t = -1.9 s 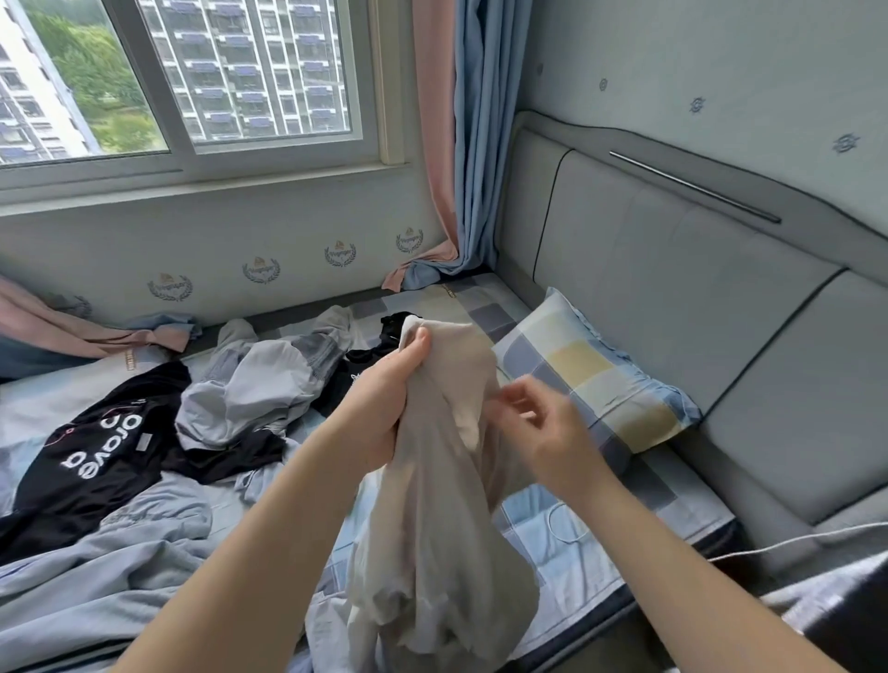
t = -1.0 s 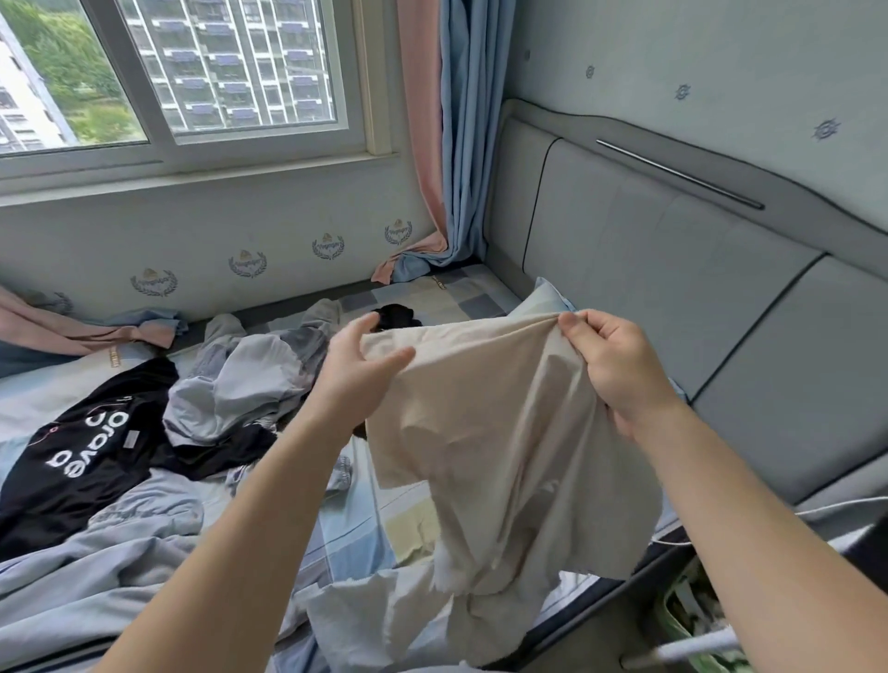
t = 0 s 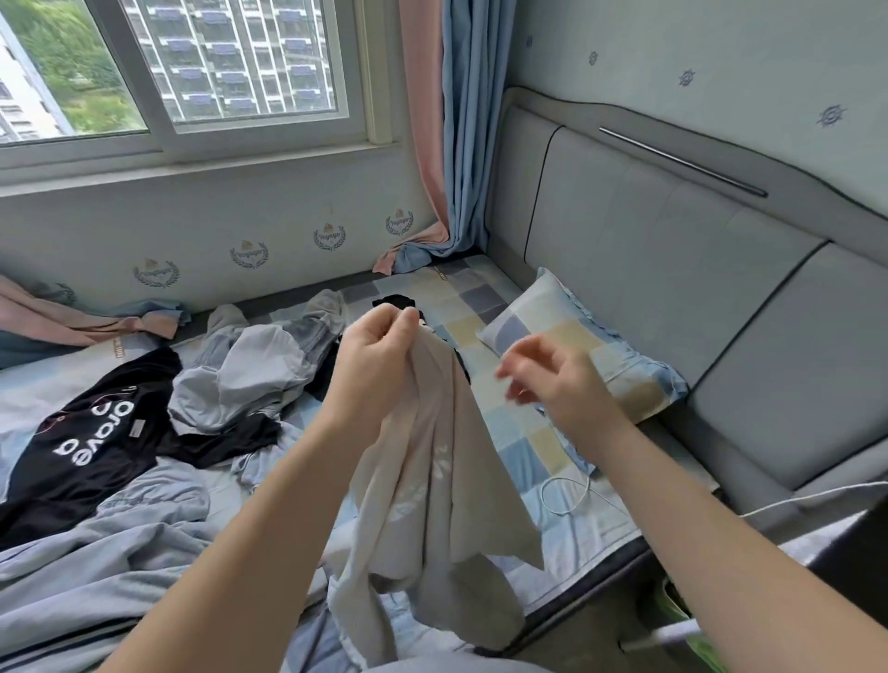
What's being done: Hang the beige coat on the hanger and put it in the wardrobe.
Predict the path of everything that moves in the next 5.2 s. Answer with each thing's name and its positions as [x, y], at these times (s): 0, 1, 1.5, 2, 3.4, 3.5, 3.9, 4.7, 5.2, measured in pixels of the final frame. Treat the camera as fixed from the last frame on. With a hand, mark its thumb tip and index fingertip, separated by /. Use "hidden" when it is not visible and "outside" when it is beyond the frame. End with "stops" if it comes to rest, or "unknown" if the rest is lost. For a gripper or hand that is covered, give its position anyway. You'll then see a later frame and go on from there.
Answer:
beige zip-up coat: [433, 500] [500, 509] [516, 511] [427, 462] [443, 514] [443, 523] [451, 497] [486, 516] [489, 507]
left hand: [414, 308]/[408, 344] [494, 431]/[491, 429] [458, 382]/[472, 393] [375, 336]/[384, 331] [432, 398]/[446, 412] [432, 393]/[446, 402] [451, 377]/[475, 383] [490, 442]/[467, 460] [437, 421]/[439, 412]
right hand: [502, 361]/[502, 364] [519, 360]/[524, 392] [507, 359]/[513, 340] [492, 479]/[492, 489] [541, 348]/[536, 348] [497, 417]/[491, 431] [475, 468]/[458, 493] [561, 386]/[544, 394] [608, 376]/[593, 384]

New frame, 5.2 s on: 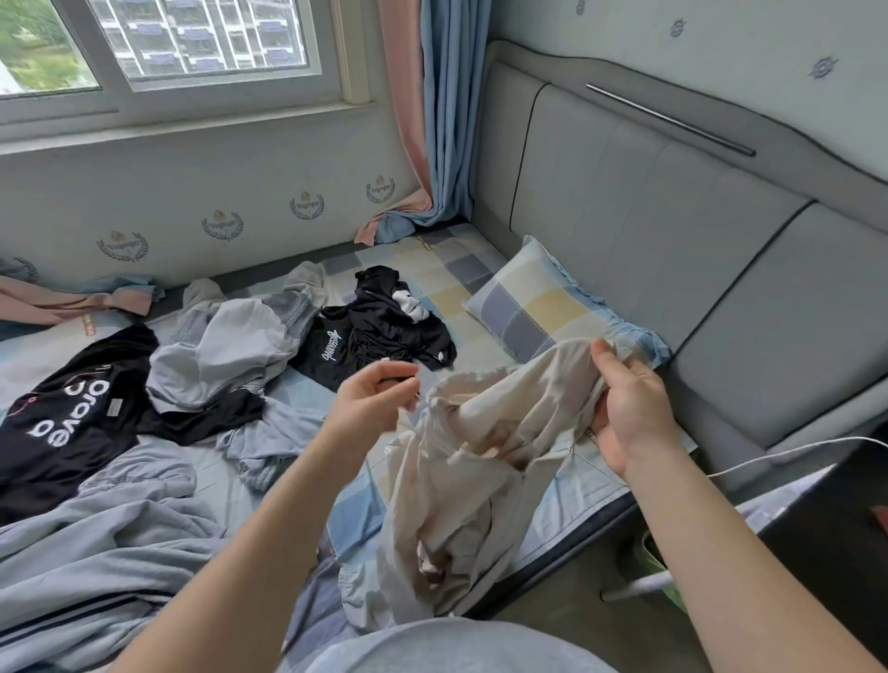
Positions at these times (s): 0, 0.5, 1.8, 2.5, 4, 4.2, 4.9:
beige zip-up coat: [472, 472] [456, 482] [313, 568] [57, 532] hidden hidden hidden
left hand: [418, 388]/[420, 380] [439, 415]/[403, 444] [213, 505]/[222, 518] [22, 397]/[94, 349] unknown
right hand: [591, 338]/[576, 347] [542, 352]/[518, 362] [436, 599]/[422, 574] [196, 361]/[230, 356] unknown

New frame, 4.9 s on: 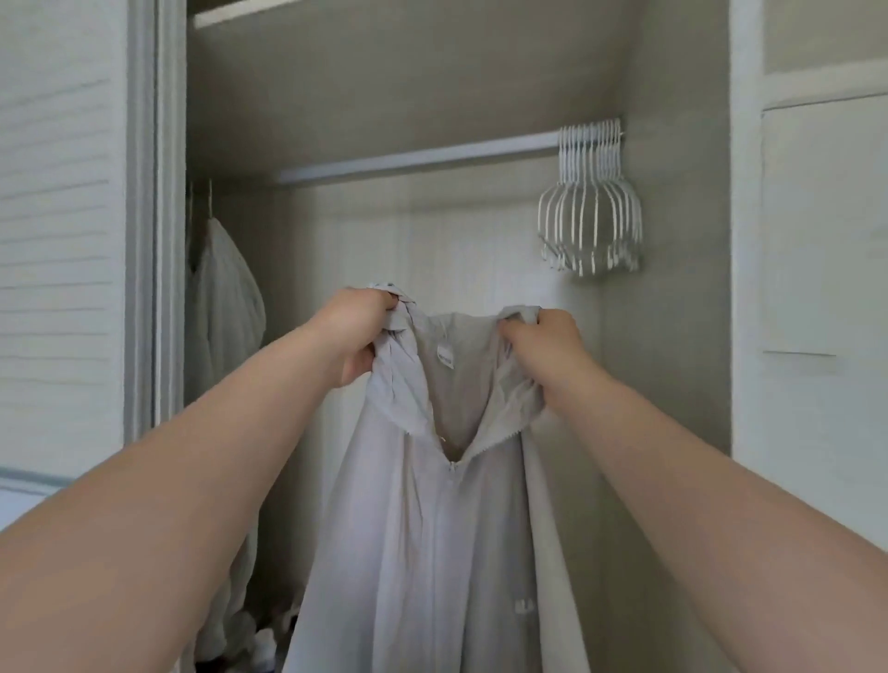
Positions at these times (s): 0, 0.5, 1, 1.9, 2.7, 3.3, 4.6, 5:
beige zip-up coat: [444, 500] [432, 347] [405, 331] [359, 350] [340, 366] hidden hidden hidden
left hand: [391, 311]/[408, 312] [412, 196]/[423, 196] [393, 196]/[401, 194] [358, 217]/[368, 220] [266, 82]/[296, 83] unknown
right hand: [508, 331]/[500, 336] [510, 171]/[514, 174] [550, 193]/[545, 185] [591, 149]/[588, 133] [639, 42]/[612, 90] outside unknown

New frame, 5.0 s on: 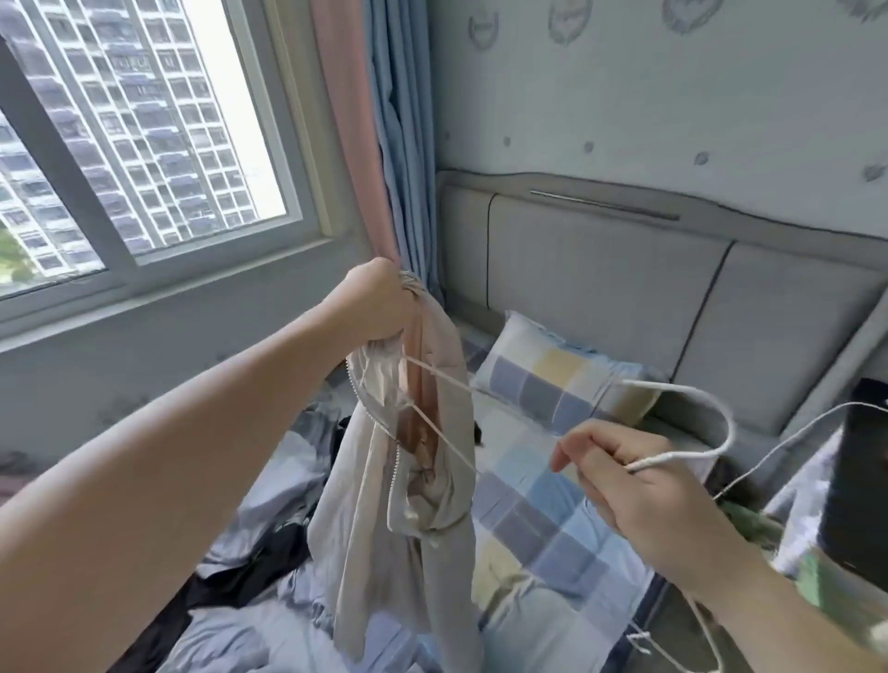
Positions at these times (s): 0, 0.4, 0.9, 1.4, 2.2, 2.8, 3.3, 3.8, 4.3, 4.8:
beige zip-up coat: [423, 447] [391, 567] [407, 593] [461, 618] [449, 634] [480, 633] [487, 646] [479, 634] [531, 653] [544, 661]
white wire hanger: [569, 479] [506, 554] [519, 576] [528, 558] [522, 534] [509, 487] [494, 531] [476, 531] [575, 547] [581, 558]
right hand: [573, 437]/[553, 473] [516, 520]/[513, 564] [528, 550]/[521, 593] [509, 510]/[511, 550] [562, 522]/[545, 522] [515, 623]/[515, 603] [647, 617]/[627, 611] [665, 568]/[627, 549] [572, 564]/[560, 567] [575, 566]/[582, 568]

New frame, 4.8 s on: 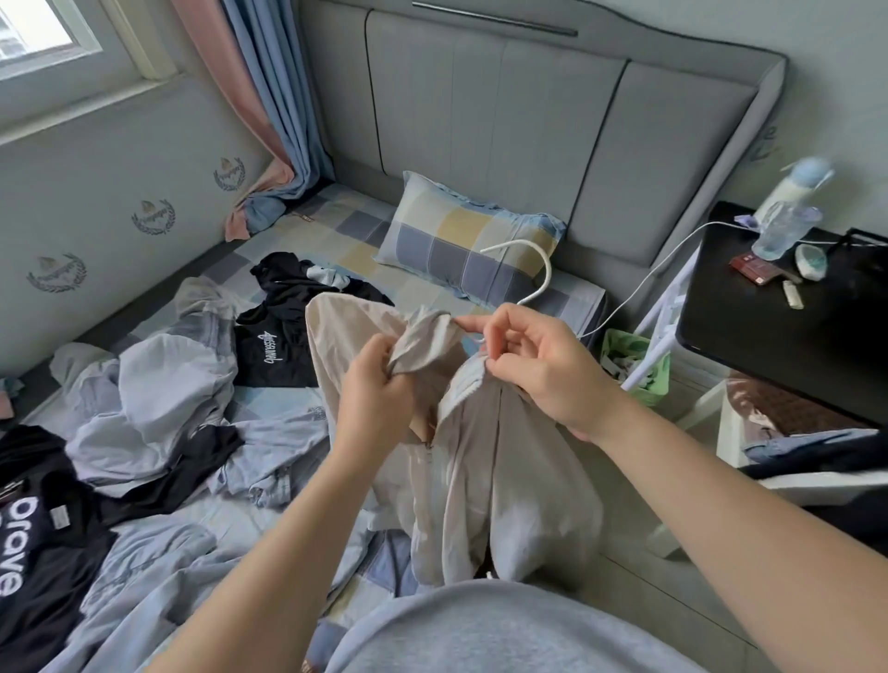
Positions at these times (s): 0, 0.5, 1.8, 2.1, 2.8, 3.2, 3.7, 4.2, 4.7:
beige zip-up coat: [465, 451] [453, 447] [478, 425] [443, 415] [458, 399] [601, 431] outside outside hidden
white wire hanger: [493, 354] [474, 350] [470, 299] [435, 267] [493, 263] [676, 320] outside hidden hidden
left hand: [398, 368]/[410, 365] [345, 301]/[352, 305] [396, 276]/[400, 278] [353, 257]/[359, 262] [409, 250]/[421, 242] [582, 282]/[603, 276] outside outside unknown
right hand: [488, 364]/[494, 361] [475, 332]/[463, 336] [461, 280]/[458, 281] [532, 331]/[523, 297] [602, 275]/[596, 262] [788, 400]/[763, 386] outside unknown

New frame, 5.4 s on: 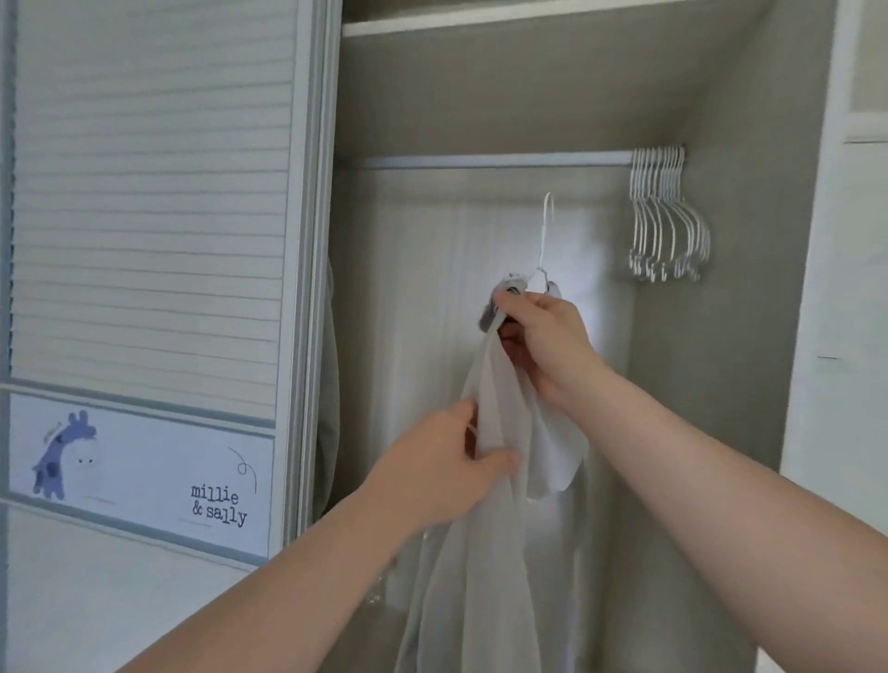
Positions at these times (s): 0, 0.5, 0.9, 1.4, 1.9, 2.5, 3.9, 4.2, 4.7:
beige zip-up coat: [499, 493] [470, 344] [481, 299] [466, 320] [439, 316] [369, 319] [407, 362] [407, 362] hidden
white wire hanger: [538, 294] [493, 183] [501, 176] [481, 210] [463, 216] [354, 212] [398, 240] hidden hidden
left hand: [516, 450]/[501, 432] [422, 312]/[421, 307] [437, 274]/[442, 271] [434, 297]/[436, 294] [401, 301]/[403, 301] [345, 314]/[350, 301] [300, 464]/[256, 432] outside unknown
right hand: [492, 294]/[495, 308] [469, 184]/[476, 188] [493, 178]/[496, 178] [481, 218]/[493, 223] [437, 229]/[443, 231] [358, 230]/[355, 229] [317, 399]/[292, 347] outside unknown

